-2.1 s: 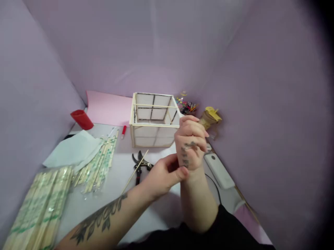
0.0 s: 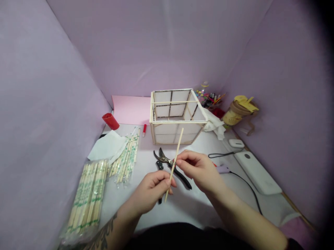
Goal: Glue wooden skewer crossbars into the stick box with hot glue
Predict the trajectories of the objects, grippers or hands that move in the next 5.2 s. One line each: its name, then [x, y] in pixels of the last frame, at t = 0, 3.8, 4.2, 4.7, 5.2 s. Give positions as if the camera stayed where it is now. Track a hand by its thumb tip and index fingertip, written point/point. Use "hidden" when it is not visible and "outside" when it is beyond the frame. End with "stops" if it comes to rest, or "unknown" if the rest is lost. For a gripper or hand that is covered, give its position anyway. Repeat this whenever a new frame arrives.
wooden skewer: [174, 165] [205, 159] [211, 130] [176, 109] [175, 109]
stick box with white panels: [176, 117] [176, 117] [176, 118] [173, 126] [170, 124]
right hand: [175, 161]/[175, 163] [199, 159]/[197, 165] [201, 138]/[201, 145] [180, 118]/[182, 118] [179, 117]/[180, 119]

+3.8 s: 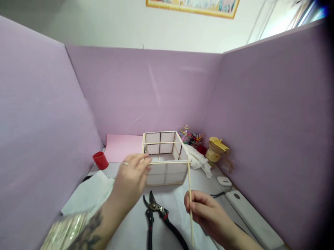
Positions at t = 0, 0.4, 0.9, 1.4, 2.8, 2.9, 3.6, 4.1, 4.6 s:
wooden skewer: [190, 203] [191, 173] [166, 151] [166, 151] [166, 150] [166, 150] stops
stick box with white panels: [165, 159] [165, 160] [163, 167] [161, 165] [161, 166] [161, 166] [160, 168] [158, 168] [151, 162]
right hand: [188, 204]/[188, 211] [186, 180]/[189, 188] [169, 158]/[171, 158] [168, 157]/[170, 159] [164, 155]/[168, 159] [164, 155]/[168, 159] [163, 156]/[167, 160] [162, 151]/[168, 158] [156, 199]/[145, 195]

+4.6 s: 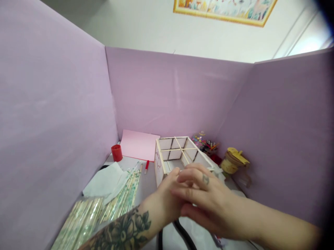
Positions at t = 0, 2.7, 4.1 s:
right hand: [185, 196]/[175, 190] [236, 213]/[234, 216] [192, 171]/[185, 165]

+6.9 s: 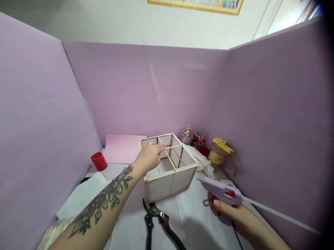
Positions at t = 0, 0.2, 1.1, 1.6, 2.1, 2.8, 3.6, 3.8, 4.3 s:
wooden skewer: [166, 153] [167, 153] [167, 158] [167, 158] [167, 158] [164, 155] [185, 189] [197, 219] [191, 211]
stick box with white panels: [168, 169] [166, 168] [166, 171] [166, 171] [166, 171] [164, 170] [180, 205] [186, 232] [185, 229]
lilac hot glue gun: [222, 194] [264, 207] outside outside outside outside hidden hidden hidden
black pruning shears: [158, 219] [158, 219] [160, 229] outside [104, 200] [104, 207] stops
left hand: [159, 153]/[167, 149] [159, 151]/[166, 148] outside outside [116, 224]/[109, 235] [160, 152]/[161, 151] [173, 175]/[170, 178] [183, 198]/[178, 200] [184, 199]/[176, 197]
right hand: [211, 200]/[208, 201] [247, 208]/[240, 205] outside outside/[270, 245] outside/[259, 248] unknown

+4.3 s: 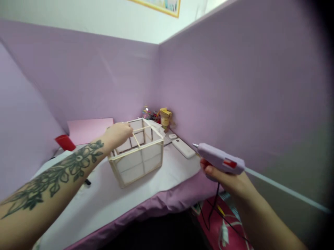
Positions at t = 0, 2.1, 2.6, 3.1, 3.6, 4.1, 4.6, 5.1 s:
stick box with white panels: [136, 152] [139, 149] [139, 149] [139, 148] stops
lilac hot glue gun: [220, 161] hidden hidden [173, 141] [166, 152] [168, 150] [161, 150] [162, 152]
left hand: [131, 134]/[128, 136] [132, 139]/[136, 130] [131, 138]/[135, 130] [127, 137]/[136, 130] stops

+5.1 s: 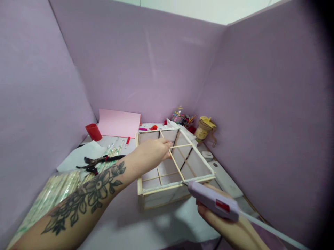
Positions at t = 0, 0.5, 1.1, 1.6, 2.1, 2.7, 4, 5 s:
lilac hot glue gun: [213, 201] [215, 200] [218, 203] [224, 204] [218, 200] [215, 201] [220, 203] [207, 224]
left hand: [170, 154]/[171, 147] [170, 154]/[171, 148] [169, 154]/[171, 149] [165, 154]/[172, 147] stops
right hand: [199, 206]/[202, 209] [199, 204]/[202, 206] [203, 209]/[200, 207] [207, 208]/[209, 212] [205, 206]/[208, 214] [201, 206]/[208, 211] [202, 206]/[212, 212] [207, 221]/[200, 219]

